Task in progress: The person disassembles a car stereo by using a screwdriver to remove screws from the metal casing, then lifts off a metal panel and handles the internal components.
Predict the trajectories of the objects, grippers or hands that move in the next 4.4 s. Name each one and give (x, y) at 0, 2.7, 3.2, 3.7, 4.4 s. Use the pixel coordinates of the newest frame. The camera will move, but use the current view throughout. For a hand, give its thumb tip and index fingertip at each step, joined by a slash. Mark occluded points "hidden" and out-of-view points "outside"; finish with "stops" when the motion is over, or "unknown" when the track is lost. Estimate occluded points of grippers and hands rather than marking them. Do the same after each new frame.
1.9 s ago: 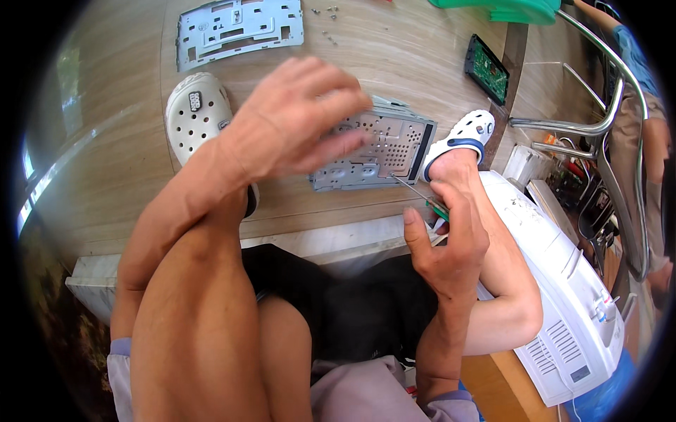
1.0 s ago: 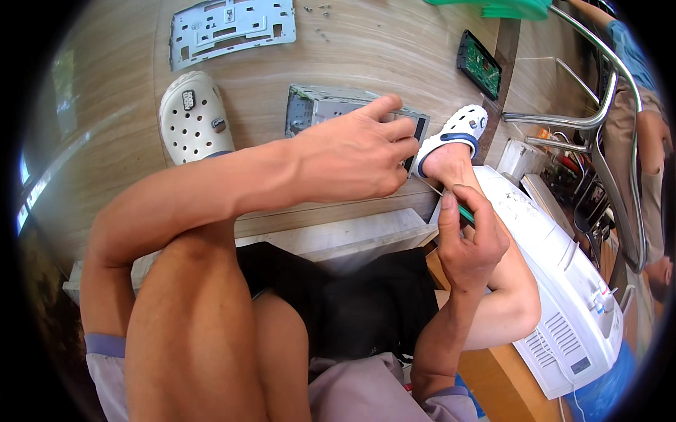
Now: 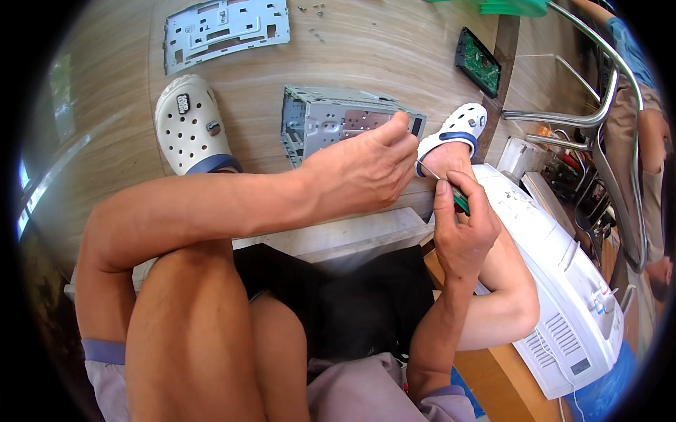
grey metal car stereo: (340, 120) (352, 142) stops
green-handled screwdriver: (448, 188) (423, 210) (423, 210) (421, 208) (431, 212)
left hand: (379, 168)/(378, 158) (343, 175)/(350, 153) (337, 181)/(348, 162) (336, 184)/(344, 169) (331, 188)/(339, 177)
right hand: (444, 183)/(454, 173) (416, 210)/(429, 205) (417, 210)/(428, 205) (414, 211)/(424, 196) (430, 212)/(443, 202)

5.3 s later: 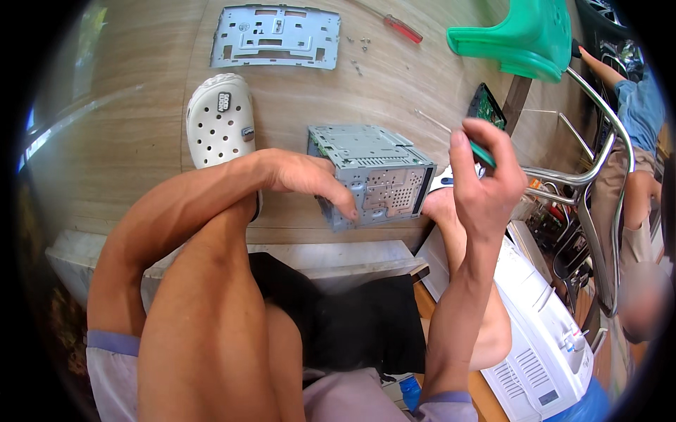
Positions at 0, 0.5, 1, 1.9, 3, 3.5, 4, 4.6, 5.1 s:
green-handled screwdriver: (461, 138) (406, 70) (449, 87) (409, 96) (406, 89) (393, 92) (401, 93) (469, 245) (439, 269)
left hand: (353, 218)/(351, 211) (360, 218)/(356, 211) (358, 219)/(351, 210) (359, 220)/(348, 219) (356, 227)/(357, 211) (362, 221)/(356, 216) (362, 223)/(357, 215) (349, 219)/(351, 207) (343, 207)/(354, 194)
right hand: (453, 125)/(463, 115) (398, 67)/(400, 63) (448, 76)/(449, 78) (391, 90)/(410, 88) (376, 83)/(404, 76) (365, 82)/(388, 75) (372, 74)/(394, 69) (475, 238)/(473, 239) (433, 281)/(442, 266)

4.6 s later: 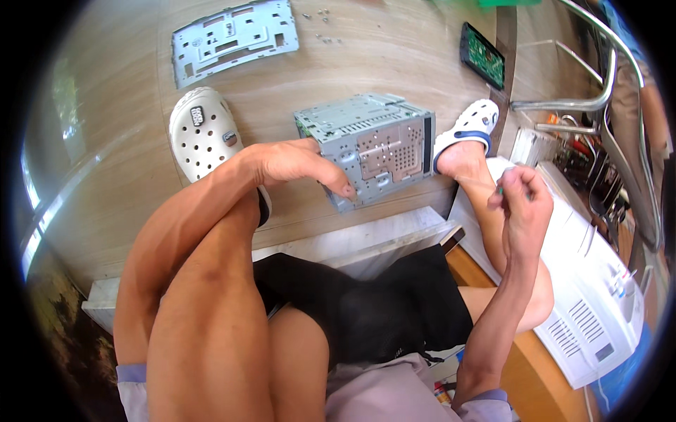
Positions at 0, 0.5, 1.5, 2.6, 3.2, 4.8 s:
green-handled screwdriver: (496, 191) (470, 225) (438, 188) (450, 180) (443, 197) (414, 182)
left hand: (351, 195)/(357, 181) (342, 183)/(357, 167) (343, 188)/(354, 171) (337, 190)/(354, 164) (317, 181)/(348, 150) (330, 185)/(354, 157)
right hand: (501, 182)/(500, 183) (466, 241)/(472, 221) (441, 204)/(449, 187) (445, 193)/(457, 177) (444, 205)/(463, 190) (412, 202)/(433, 181)

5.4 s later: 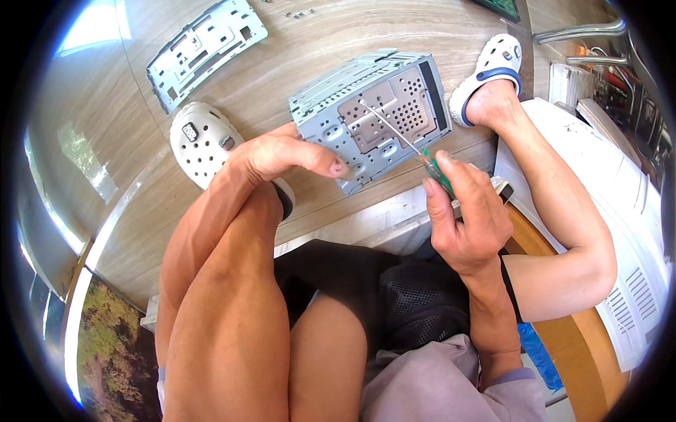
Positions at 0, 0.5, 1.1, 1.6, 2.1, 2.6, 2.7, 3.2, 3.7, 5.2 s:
green-handled screwdriver: (423, 156) (428, 179) (426, 189) (420, 187) (436, 186) (439, 186) (438, 187) (423, 187) (441, 186) (462, 148)
right hand: (428, 178)/(441, 150) (433, 200)/(445, 177) (432, 209)/(445, 191) (425, 206)/(435, 185) (440, 207)/(454, 188) (442, 207)/(457, 188) (441, 207)/(456, 189) (428, 206)/(438, 186) (441, 207)/(455, 189) (459, 173)/(472, 153)

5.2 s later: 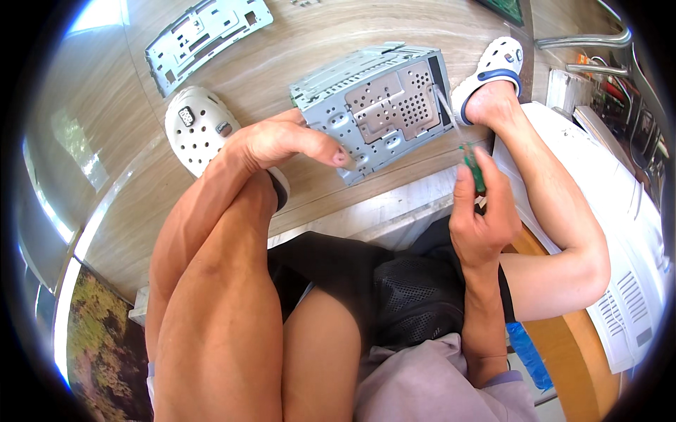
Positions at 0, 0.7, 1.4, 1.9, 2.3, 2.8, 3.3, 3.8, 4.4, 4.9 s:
green-handled screwdriver: (465, 146) (460, 147) (423, 149) outside outside stops
left hand: (334, 161)/(364, 121) (345, 158)/(369, 130) (352, 166)/(373, 138) (353, 163)/(371, 138) (358, 167)/(372, 155) (361, 165)/(371, 159) (368, 166)/(373, 161) (361, 165)/(366, 160) stops
right hand: (460, 170)/(475, 150) (446, 172)/(474, 151) (427, 176)/(432, 144) outside outside outside outside outside stops

